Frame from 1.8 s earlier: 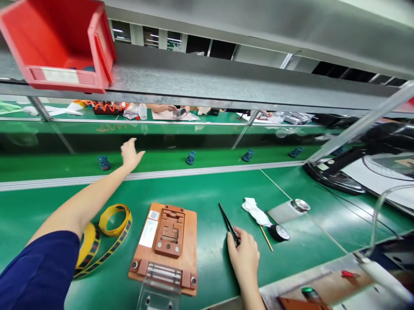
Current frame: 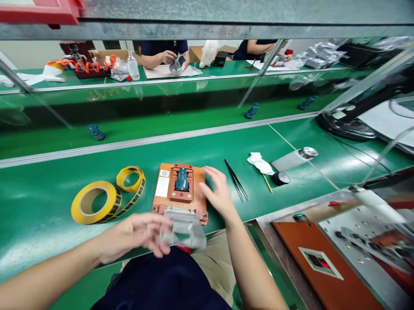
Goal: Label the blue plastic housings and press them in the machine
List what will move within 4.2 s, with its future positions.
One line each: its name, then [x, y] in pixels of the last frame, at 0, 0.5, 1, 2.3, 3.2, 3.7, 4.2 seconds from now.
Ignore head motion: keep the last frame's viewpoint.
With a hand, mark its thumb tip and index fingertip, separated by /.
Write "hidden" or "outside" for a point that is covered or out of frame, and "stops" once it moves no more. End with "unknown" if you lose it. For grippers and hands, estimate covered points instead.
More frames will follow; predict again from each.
black tweezers: [236, 180] [236, 180] [236, 180] [192, 156] [200, 154] [209, 163] [209, 163]
clear hinged jig lid: [183, 230] [182, 195] stops
yellow label roll: [96, 203] [96, 203] [105, 198] [99, 205] [104, 203] [100, 201] [100, 201]
small dark label sticker: hidden hidden hidden [141, 170] [172, 172] [183, 183] [183, 183]
left hand: [158, 230]/[172, 223] [152, 199]/[153, 185] [121, 204]/[119, 192] [137, 168]/[132, 170] [155, 161]/[144, 162] [175, 210]/[176, 197] [180, 218]/[184, 203]
right hand: [199, 185]/[201, 169] [218, 188]/[218, 182] [219, 187]/[218, 183] [179, 160]/[180, 158] [185, 161]/[188, 162] [196, 170]/[197, 169] [196, 170]/[197, 170]

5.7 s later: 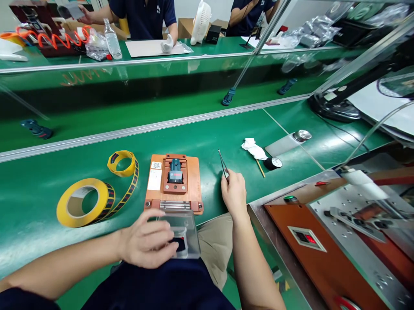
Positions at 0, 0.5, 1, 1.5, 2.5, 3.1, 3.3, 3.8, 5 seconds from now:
blue plastic housing: [175, 171] [175, 171] [175, 171] [175, 170] [202, 178] [184, 179] [187, 180] [191, 179] [196, 177]
black tweezers: [224, 166] [230, 177] stops
small dark label sticker: [175, 176] [175, 176] [175, 176] [177, 175] [205, 191] hidden hidden hidden [200, 182]
left hand: [169, 235]/[175, 242] [169, 253]/[175, 240] [169, 253]/[173, 241] [168, 252]/[176, 238] [207, 168]/[206, 156] [194, 159]/[185, 168] [197, 163]/[191, 168] [200, 160]/[193, 165] [199, 161]/[202, 156]
right hand: [225, 176]/[224, 169] [186, 184]/[176, 180] [183, 179]/[174, 173] [174, 176]/[180, 168] [212, 176]/[207, 181] [194, 181]/[184, 190] [191, 185]/[186, 180] [209, 178]/[190, 180] [189, 192]/[197, 170]

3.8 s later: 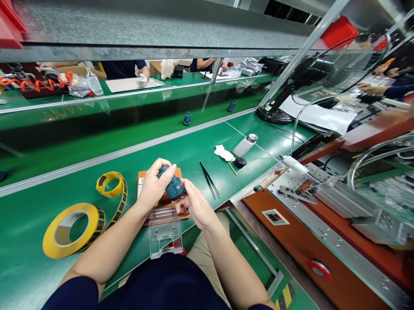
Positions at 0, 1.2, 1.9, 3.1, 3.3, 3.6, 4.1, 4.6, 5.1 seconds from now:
blue plastic housing: [172, 183] [175, 180] [182, 175] [320, 233] [357, 263] [387, 275] [370, 260] [395, 274] [397, 274]
left hand: [176, 166]/[172, 172] [174, 166]/[177, 163] [181, 172]/[175, 156] [355, 260]/[315, 225] [397, 284]/[347, 250] outside/[370, 255] [399, 285]/[355, 244] outside/[376, 255] outside/[377, 256]
right hand: [185, 179]/[173, 185] [171, 193]/[176, 175] [179, 190]/[186, 169] [302, 246]/[341, 234] outside outside outside outside outside

